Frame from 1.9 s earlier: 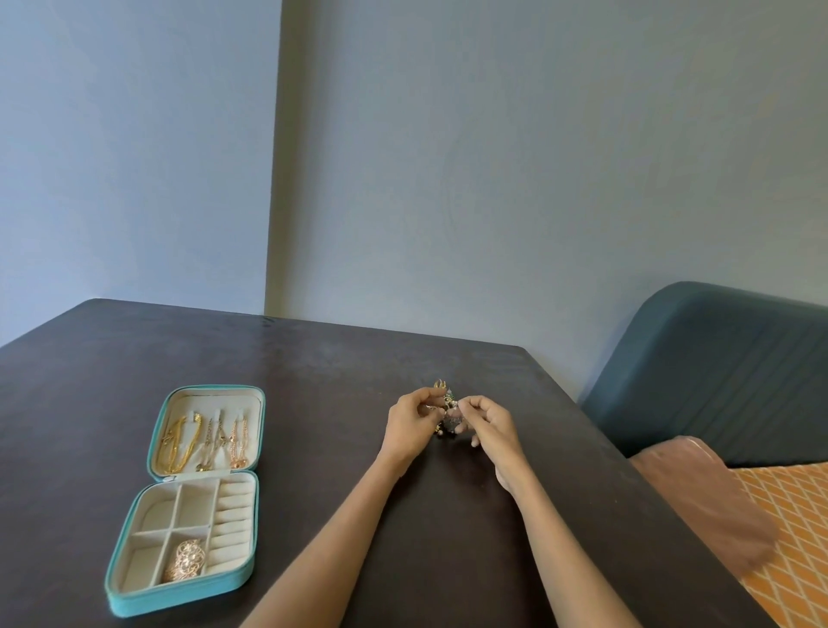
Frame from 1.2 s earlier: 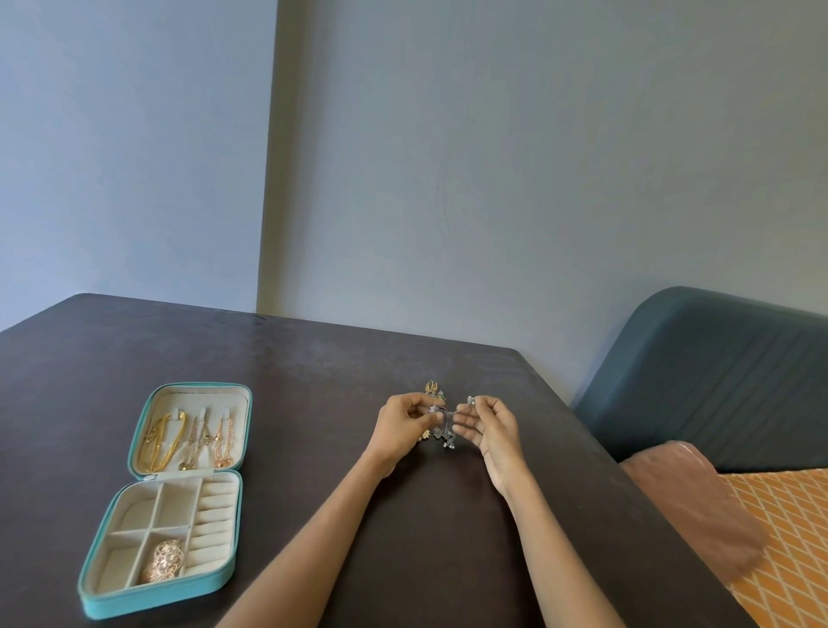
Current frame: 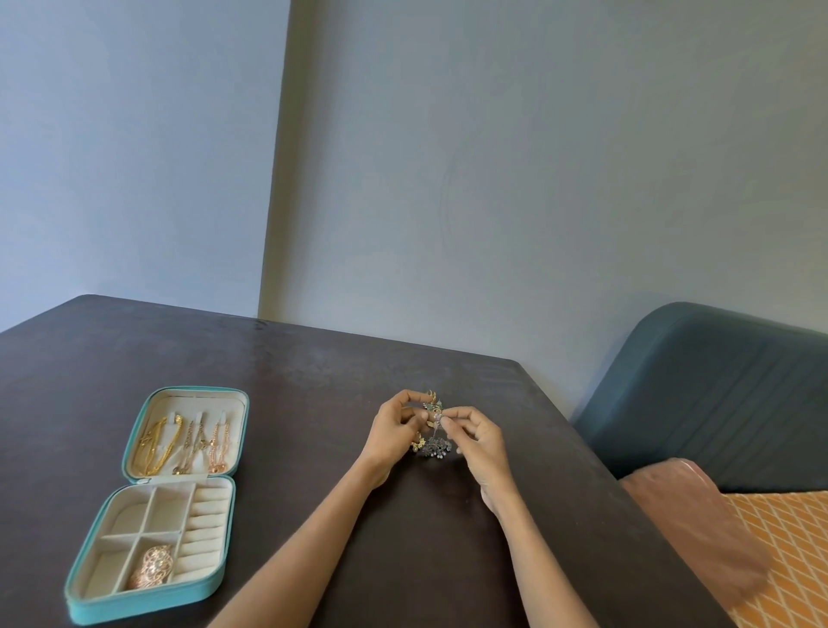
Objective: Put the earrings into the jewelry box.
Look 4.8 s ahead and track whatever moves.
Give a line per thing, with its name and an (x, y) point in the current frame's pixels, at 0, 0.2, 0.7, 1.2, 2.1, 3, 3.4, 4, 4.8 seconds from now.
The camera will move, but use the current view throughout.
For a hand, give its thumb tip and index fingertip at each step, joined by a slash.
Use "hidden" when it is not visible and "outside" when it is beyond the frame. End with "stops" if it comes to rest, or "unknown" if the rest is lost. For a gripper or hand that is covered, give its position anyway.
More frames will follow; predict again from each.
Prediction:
silver dangling bead earring: (435, 417) (442, 416) (444, 423) (449, 414) (424, 421) hidden hidden (416, 416) (382, 405)
silver dangling bead earring: (440, 449) (440, 449) (440, 449) (440, 449) (440, 449) (439, 439) (442, 448) (450, 405) (399, 384)
left hand: (422, 416)/(431, 404) (440, 421)/(440, 406) (442, 435)/(441, 435) (417, 410)/(430, 405) (422, 403)/(427, 400) (424, 403)/(429, 399) (424, 404)/(430, 401) (420, 407)/(428, 406) (392, 375)/(396, 364)
right hand: (442, 422)/(441, 419) (450, 420)/(447, 416) (450, 418)/(450, 414) (444, 382)/(438, 383) (435, 422)/(439, 412) (442, 418)/(443, 423) (441, 445)/(445, 453) (454, 395)/(457, 396) (403, 375)/(416, 366)

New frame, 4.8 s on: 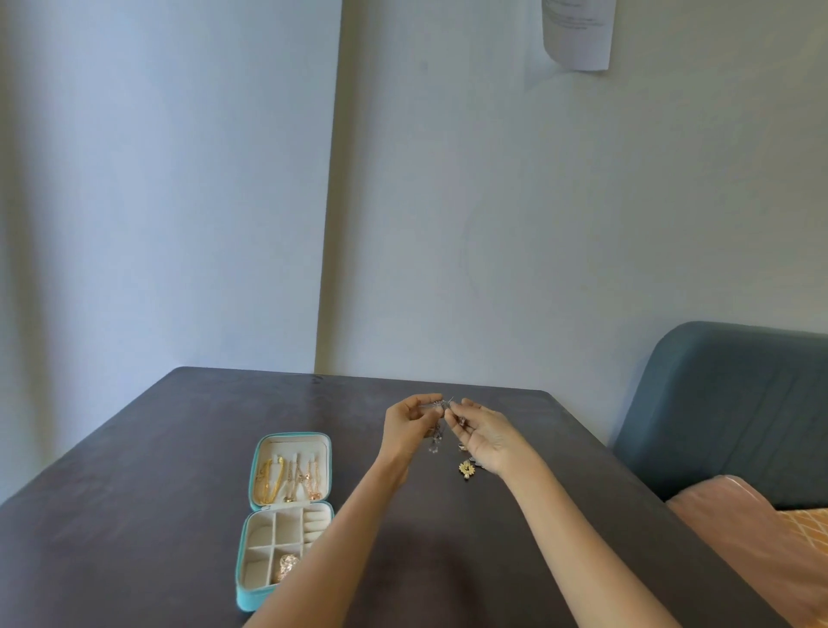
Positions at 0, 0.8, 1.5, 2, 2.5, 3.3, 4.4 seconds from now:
silver dangling bead earring: (435, 435) (362, 421) (257, 481) (257, 490) (252, 521) (252, 534) (252, 534)
silver dangling bead earring: (453, 413) (380, 416) (302, 468) (291, 484) (292, 489) (259, 499) (259, 521)
left hand: (440, 410)/(442, 401) (373, 389)/(381, 389) (266, 476)/(268, 475) (264, 474)/(264, 476) (257, 504)/(254, 503) (246, 502)/(253, 500) (404, 472)/(418, 458)
right hand: (449, 409)/(458, 401) (387, 396)/(380, 392) (304, 448)/(301, 443) (290, 469)/(288, 467) (294, 465)/(289, 465) (264, 481)/(254, 487) (434, 476)/(425, 472)

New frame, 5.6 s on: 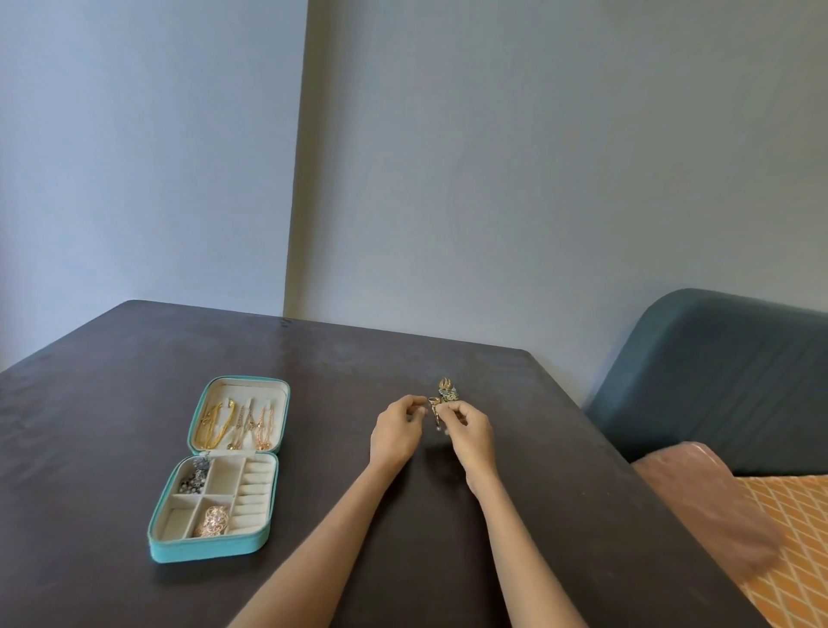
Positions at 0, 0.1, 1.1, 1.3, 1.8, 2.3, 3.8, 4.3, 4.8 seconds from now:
gold earring with dark beads: (435, 409) (434, 413) (427, 401) (426, 401) (430, 400) (430, 402) (426, 403) (408, 397) (248, 422)
gold earring with dark beads: (448, 392) (448, 392) (448, 392) (446, 393) (455, 388) (442, 397) (435, 401) (425, 391) (273, 400)
left hand: (420, 410)/(429, 401) (427, 406)/(441, 402) (436, 397)/(437, 397) (434, 393)/(434, 394) (434, 393)/(435, 393) (434, 395)/(441, 389) (429, 394)/(428, 390) (403, 389)/(404, 382) (253, 412)/(258, 409)
right hand: (439, 408)/(433, 414) (441, 408)/(434, 413) (454, 390)/(452, 393) (452, 391)/(450, 394) (462, 387)/(460, 387) (442, 394)/(437, 392) (435, 403)/(432, 387) (427, 389)/(426, 382) (279, 398)/(275, 385)

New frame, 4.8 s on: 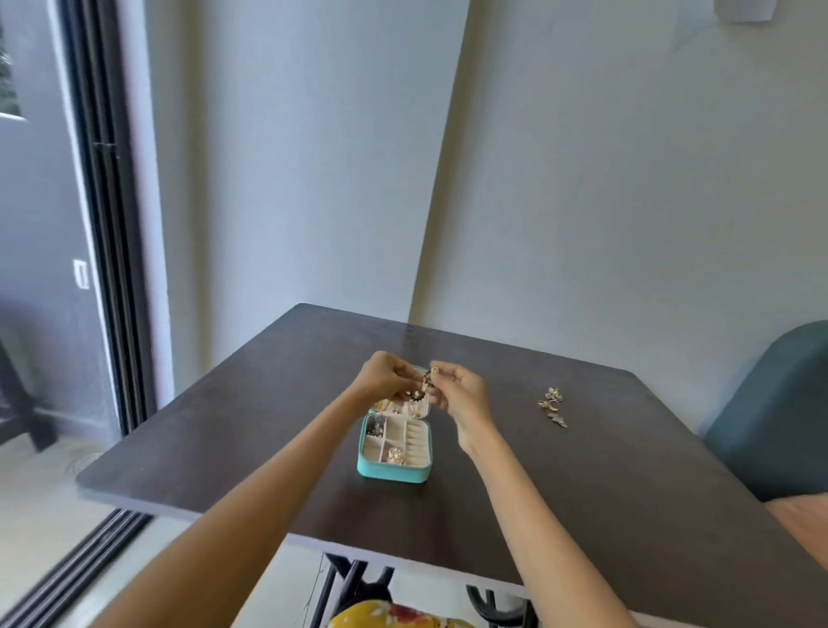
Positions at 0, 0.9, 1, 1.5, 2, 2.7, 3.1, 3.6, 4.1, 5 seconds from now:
gold earring with dark beads: (415, 392) (386, 412) (385, 413) (378, 414) (388, 426) (395, 435) stops
gold earring with dark beads: (428, 381) (400, 417) (400, 421) (395, 433) stops
silver leaf-shaped earring: (558, 420) (558, 420) (558, 420) (558, 420) (558, 420) (558, 420) (554, 417) (563, 408) (560, 410) (549, 403)
left hand: (415, 387)/(418, 385) (380, 411)/(378, 404) (378, 410)/(376, 402) (373, 415)/(374, 407) (393, 415)/(390, 408) (531, 404)/(538, 401) (541, 410)/(550, 403) (555, 408)/(563, 407) (556, 404)/(560, 404) (548, 395)/(555, 396)
right hand: (434, 379)/(430, 370) (407, 412)/(404, 409) (409, 411)/(404, 410) (414, 406)/(408, 407) (421, 408)/(411, 404) (570, 422)/(565, 415) (560, 420)/(562, 420) (571, 408)/(563, 407) (563, 412)/(559, 411) (563, 399)/(561, 400)

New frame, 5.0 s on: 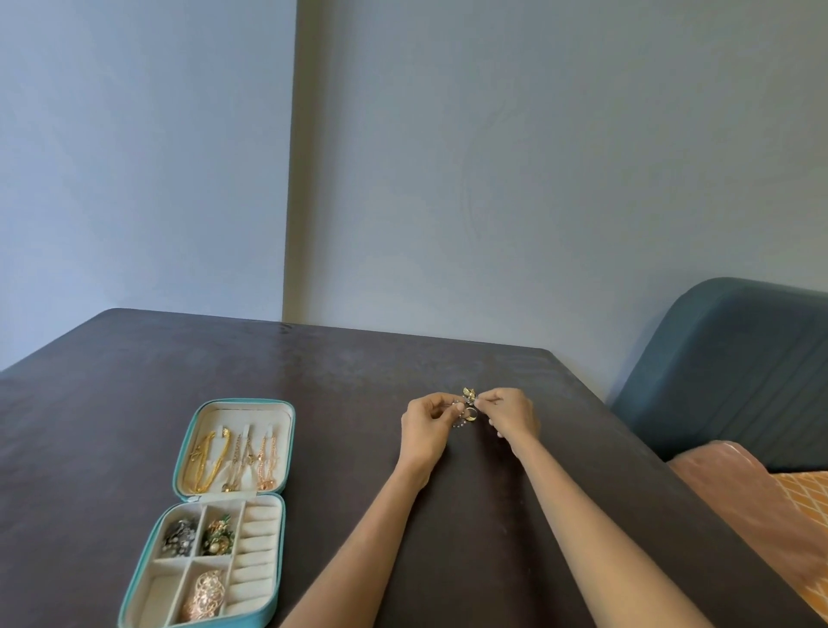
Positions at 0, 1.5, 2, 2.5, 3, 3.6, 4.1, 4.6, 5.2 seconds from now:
silver leaf-shaped earring: (461, 416) (455, 415) (440, 410) (410, 394) (159, 475) (159, 566) (182, 567) stops
silver leaf-shaped earring: (472, 403) (491, 403) (502, 395) (443, 405) (217, 468) (191, 536) (153, 555) (160, 546) (187, 559)
left hand: (459, 405)/(467, 405) (456, 405)/(462, 406) (435, 398)/(443, 392) (410, 379)/(415, 382) (155, 461)/(169, 460) (158, 557)/(152, 556) (144, 555)/(124, 561) (154, 531)/(133, 543) (170, 511)/(165, 520)
right hand: (477, 401)/(475, 402) (494, 395)/(487, 402) (508, 397)/(501, 387) (448, 395)/(441, 382) (218, 452)/(208, 445) (192, 517)/(191, 508) (159, 544)/(152, 541) (153, 526)/(167, 517) (199, 481)/(202, 523)

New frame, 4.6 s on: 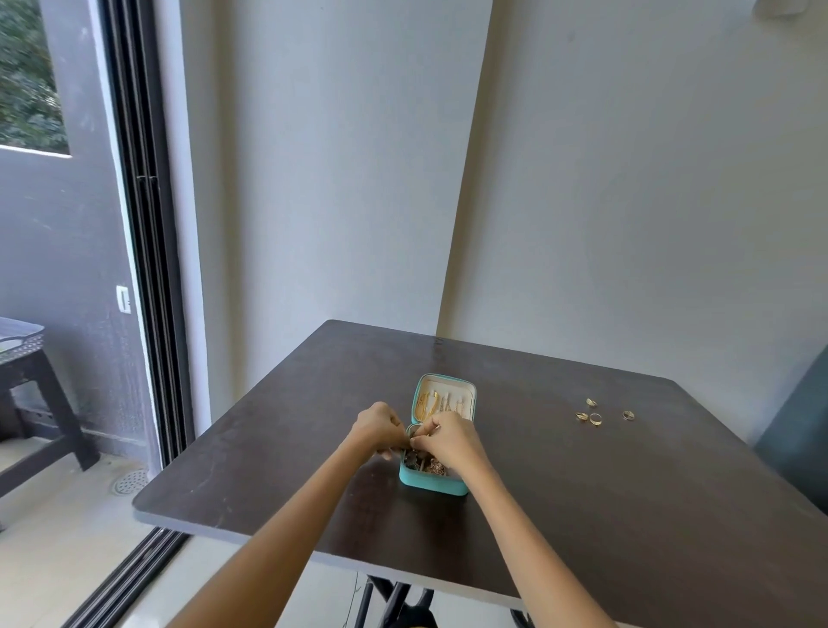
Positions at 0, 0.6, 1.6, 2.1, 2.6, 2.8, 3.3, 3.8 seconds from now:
silver leaf-shaped earring: (414, 449) (431, 458) stops
small gold hoop earring: (595, 420) (595, 420) (600, 419) (575, 407) (481, 396) (463, 420) (460, 425) (459, 429)
left hand: (407, 443)/(402, 444) (414, 434)/(409, 440) (578, 420)/(583, 416) (569, 398)/(571, 408) (480, 398)/(479, 402) (459, 422)/(461, 422) (448, 411)/(451, 405) (455, 422)/(458, 419)
right hand: (410, 438)/(413, 436) (433, 418)/(431, 444) (608, 416)/(606, 412) (571, 409)/(565, 414) (487, 394)/(484, 385) (464, 421)/(461, 415) (463, 430)/(459, 424) (465, 428)/(459, 426)

